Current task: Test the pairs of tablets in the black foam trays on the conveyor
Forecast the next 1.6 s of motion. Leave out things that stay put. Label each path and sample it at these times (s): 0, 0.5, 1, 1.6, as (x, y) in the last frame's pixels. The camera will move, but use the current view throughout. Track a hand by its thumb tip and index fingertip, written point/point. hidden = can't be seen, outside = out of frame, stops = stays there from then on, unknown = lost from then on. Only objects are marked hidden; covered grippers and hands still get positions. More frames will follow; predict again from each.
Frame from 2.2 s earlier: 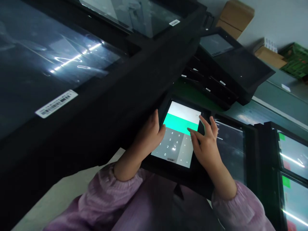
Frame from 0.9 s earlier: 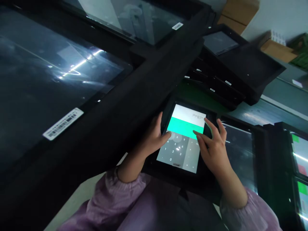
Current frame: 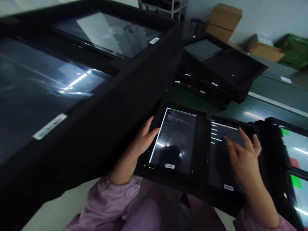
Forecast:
left hand: (157, 127)/(154, 116) (166, 116)/(165, 108) (164, 113)/(164, 110) (162, 115)/(164, 111)
right hand: (230, 144)/(224, 139) (255, 149)/(241, 143) (236, 154)/(225, 148) (234, 153)/(225, 156)

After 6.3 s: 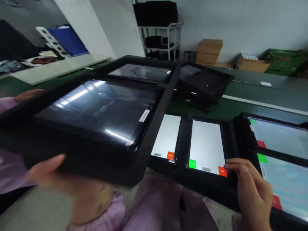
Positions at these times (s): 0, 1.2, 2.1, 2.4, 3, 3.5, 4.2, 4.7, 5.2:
right hand: (235, 161)/(223, 165) (222, 148)/(227, 146) (221, 131)/(229, 129) (221, 130)/(229, 130) (220, 133)/(226, 129) (225, 144)/(219, 143) (217, 149)/(211, 143) (223, 153)/(212, 144) (214, 174)/(207, 174)

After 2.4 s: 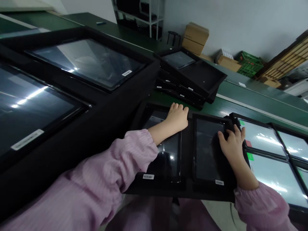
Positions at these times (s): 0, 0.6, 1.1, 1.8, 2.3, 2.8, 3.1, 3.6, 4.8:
left hand: (183, 118)/(184, 111) (173, 118)/(174, 103) (140, 141)/(146, 133) (141, 136)/(139, 122) (140, 146)/(132, 125) (141, 170)/(130, 135) (146, 173)/(132, 135) (144, 150)/(124, 128) (134, 162)/(119, 132)
right hand: (218, 131)/(222, 130) (225, 138)/(224, 131) (230, 149)/(221, 147) (221, 153)/(213, 146) (228, 158)/(219, 151) (220, 179)/(211, 178) (229, 171)/(219, 162) (223, 175)/(214, 175) (219, 178)/(207, 171)

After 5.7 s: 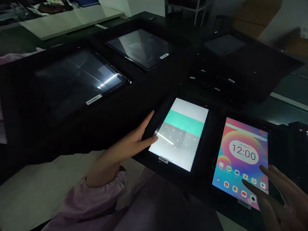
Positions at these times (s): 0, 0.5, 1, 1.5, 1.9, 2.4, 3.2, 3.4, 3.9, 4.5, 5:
left hand: (159, 134)/(153, 110) (170, 118)/(161, 103) (171, 117)/(163, 104) (171, 117)/(162, 104) (173, 118)/(161, 105) (173, 118)/(162, 105) (173, 117)/(160, 105) (171, 118)/(161, 105) (170, 117)/(162, 105) (171, 117)/(161, 105) (170, 119)/(164, 105)
right hand: (259, 193)/(253, 185) (265, 159)/(255, 152) (229, 172)/(217, 168) (243, 170)/(230, 167) (227, 171)/(216, 167) (268, 153)/(257, 146) (265, 156)/(253, 150) (248, 157)/(235, 152) (253, 153)/(242, 148) (263, 151)/(252, 148) (258, 152)/(244, 144)

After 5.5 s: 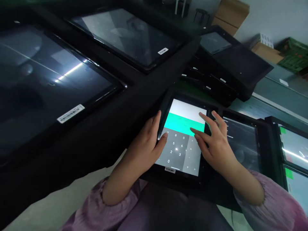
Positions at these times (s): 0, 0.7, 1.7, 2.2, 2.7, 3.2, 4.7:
left hand: (165, 132)/(160, 111) (164, 126)/(157, 110) (163, 125)/(157, 109) (163, 125)/(160, 110) (168, 110)/(167, 101) (173, 106)/(170, 100) (174, 103)/(170, 95)
right hand: (197, 135)/(190, 131) (199, 139)/(191, 136) (202, 133)/(194, 133) (223, 134)/(210, 130) (246, 142)/(236, 135) (263, 146)/(246, 138) (245, 139)/(237, 131)

